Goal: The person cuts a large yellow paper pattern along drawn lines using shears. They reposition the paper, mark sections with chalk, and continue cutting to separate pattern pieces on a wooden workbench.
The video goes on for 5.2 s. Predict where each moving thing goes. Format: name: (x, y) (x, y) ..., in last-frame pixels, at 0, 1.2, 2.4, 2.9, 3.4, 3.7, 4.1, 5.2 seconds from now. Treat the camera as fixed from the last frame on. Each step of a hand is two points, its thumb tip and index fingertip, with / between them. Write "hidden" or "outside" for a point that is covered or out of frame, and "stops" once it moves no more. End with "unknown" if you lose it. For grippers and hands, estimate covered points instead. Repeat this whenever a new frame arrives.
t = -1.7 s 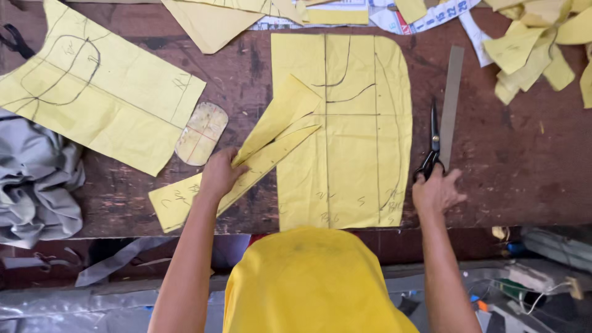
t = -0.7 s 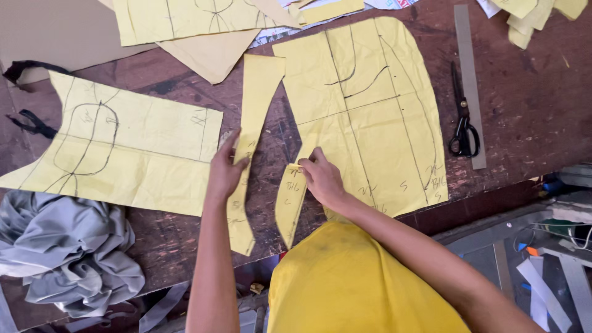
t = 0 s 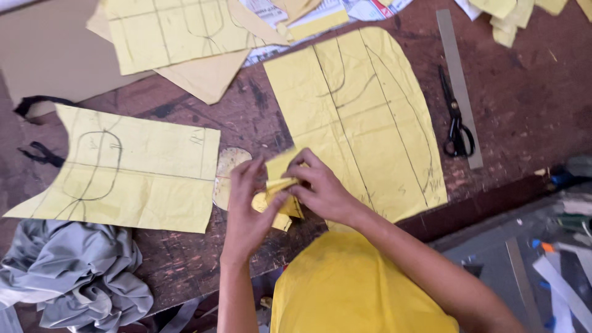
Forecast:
black tailor's shears: (454, 116) (454, 116) (454, 116) (454, 116) (454, 116) (460, 91) (465, 123) (420, 220)
large yellow paper pattern: (356, 125) (356, 125) (356, 125) (356, 125) (336, 120) (319, 131) (315, 164) (315, 164)
long flared yellow paper strip: (280, 180) (278, 146) (146, 47) (146, 47) (146, 47) hidden hidden hidden
pointed yellow paper piece: (287, 200) (296, 160) (189, 34) (189, 34) hidden hidden hidden hidden
left hand: (282, 194)/(262, 159) (266, 129)/(238, 109) (235, 105)/(218, 85) (346, 137)/(310, 123) (364, 143)/(340, 123) (359, 146)/(339, 128) (362, 150)/(347, 131) (370, 159)/(359, 139)
right hand: (290, 191)/(286, 179) (316, 172)/(318, 149) (337, 177)/(342, 153) (367, 182)/(371, 165) (420, 150)/(431, 136) (423, 144)/(429, 136) (441, 175)/(430, 174) (427, 265)/(407, 262)

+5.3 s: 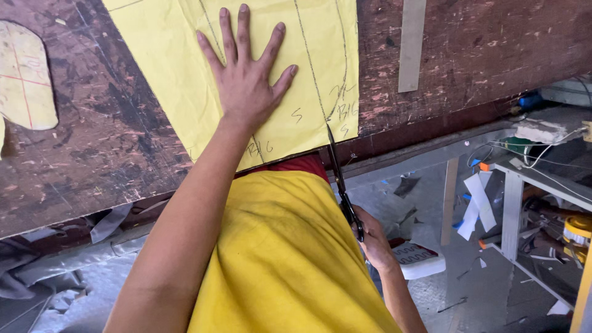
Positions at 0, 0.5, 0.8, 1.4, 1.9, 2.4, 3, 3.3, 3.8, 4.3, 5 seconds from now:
black tailor's shears: (341, 187) (340, 182) (340, 180) (332, 163) (329, 153) (325, 142) (321, 117) (316, 103) (314, 86) (310, 65) (299, 34)
left hand: (296, 70)/(281, 27) (295, 69)/(281, 26) (294, 69)/(279, 25) (290, 72)/(276, 29) (287, 69)/(275, 28) (283, 66)/(273, 27) (279, 63)/(267, 24) (279, 63)/(267, 23) (278, 60)/(262, 20) stops
right hand: (354, 225)/(341, 210) (347, 221)/(338, 206) (348, 211)/(339, 200) (344, 202)/(332, 188) (333, 190)/(327, 177) (329, 174)/(325, 162) (324, 154)/(322, 143) (323, 142)/(320, 133) (321, 124)/(318, 116) (315, 110)/(315, 103) (306, 75)/(305, 73)

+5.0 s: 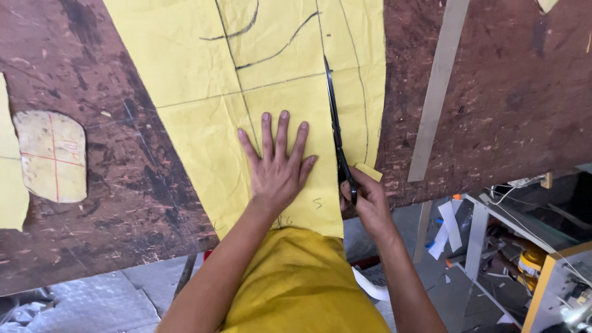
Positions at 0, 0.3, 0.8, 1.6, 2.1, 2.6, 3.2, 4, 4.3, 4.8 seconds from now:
black tailor's shears: (338, 141) (337, 132) (337, 111) (326, 80) (325, 57) (325, 41) (319, 27) (532, 74) (527, 64) (533, 72)
yellow pattern strip with rounded end: hidden hidden hidden (350, 70) (350, 70) (350, 70) (350, 70) (350, 70) (350, 70) (354, 84)
left hand: (316, 155)/(306, 121) (316, 157)/(306, 122) (316, 156)/(307, 122) (316, 154)/(305, 120) (317, 152)/(305, 118) (316, 153)/(305, 119) (319, 156)/(307, 122) (336, 154)/(323, 116) (325, 159)/(310, 121) (354, 120)/(352, 81)
right hand: (342, 180)/(336, 167) (343, 173)/(336, 160) (342, 153)/(334, 139) (335, 120)/(328, 106) (335, 102)/(326, 86) (334, 83)/(326, 71) (329, 61)/(320, 62) (513, 122)/(533, 108) (513, 119)/(538, 104) (493, 103)/(502, 96)

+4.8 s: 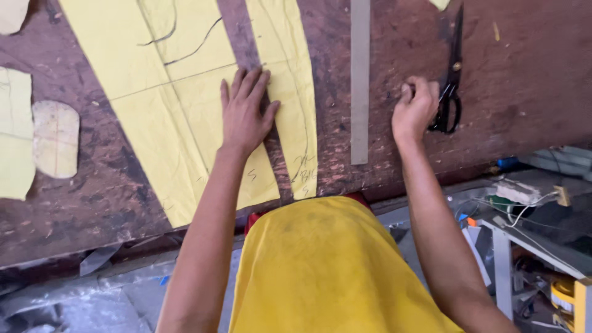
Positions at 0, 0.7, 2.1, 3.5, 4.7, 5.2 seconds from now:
yellow pattern strip with rounded end: (291, 88) (292, 73) stops
small dark marking chalk: (410, 90) (389, 81) (277, 64) (287, 106) (293, 109) (305, 107)
left hand: (274, 105)/(263, 72) (275, 106)/(259, 45) (270, 105)/(251, 42) (271, 114)/(259, 43) stops
right hand: (404, 88)/(409, 80) (383, 82)/(387, 76) (279, 67)/(276, 62) (287, 107)/(286, 98) (292, 110)/(290, 106) (300, 103)/(298, 98)

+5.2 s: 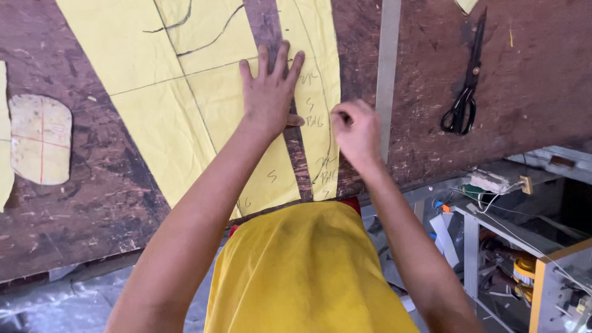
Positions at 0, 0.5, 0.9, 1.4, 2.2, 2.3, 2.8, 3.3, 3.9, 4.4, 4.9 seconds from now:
small dark marking chalk: (339, 116) (337, 26) outside (321, 7) (341, 11) (333, 29) (330, 26) (333, 47) (337, 50) (345, 53) (344, 54)
left hand: (298, 123)/(300, 45) (313, 61)/outside (309, 56)/outside (309, 56)/outside (309, 57)/outside (308, 56)/outside (307, 63)/outside stops
right hand: (333, 111)/(332, 106) (332, 28)/(332, 19) outside (321, 10)/(317, 4) (339, 14)/(337, 8) (333, 26)/(332, 18) (328, 32)/(328, 24) (332, 50)/(331, 42) (337, 54)/(335, 46) (344, 53)/(341, 48) (345, 57)/(343, 50)

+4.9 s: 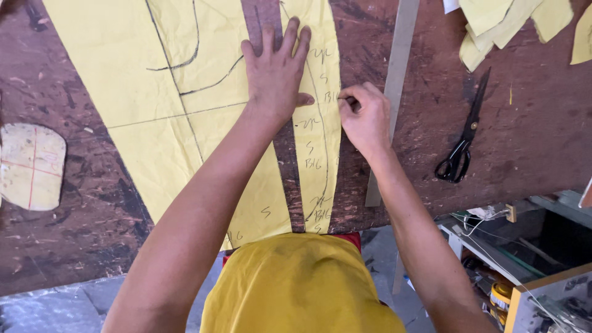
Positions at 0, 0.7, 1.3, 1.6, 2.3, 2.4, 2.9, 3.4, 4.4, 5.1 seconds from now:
black tailor's shears: (470, 131) (470, 131) (470, 131) (470, 131) (472, 133) (474, 147) (327, 271) (303, 262) (307, 255) (309, 248)
yellow pattern strip with rounded end: (317, 111) (317, 111) (319, 141) (317, 137) (330, 140) (323, 136) (329, 147) (329, 174) stops
small dark marking chalk: (343, 98) (405, 164) hidden hidden hidden hidden hidden hidden hidden hidden
left hand: (307, 104)/(302, 23) (266, 158)/(268, 136) (319, 206)/(317, 159) (314, 186)/(306, 150) (312, 170)/(325, 165) (317, 169)/(326, 166) (313, 173)/(324, 160) (309, 174)/(323, 159) (305, 175)/(321, 161) (299, 173)/(316, 163)
right hand: (343, 101)/(343, 95) (401, 164)/(403, 158) (456, 167)/(469, 160) (444, 156)/(460, 150) (456, 145)/(456, 144) (463, 146)/(458, 145) (325, 309)/(304, 283) (294, 300)/(278, 277) (289, 287)/(283, 268) (296, 280)/(290, 264)

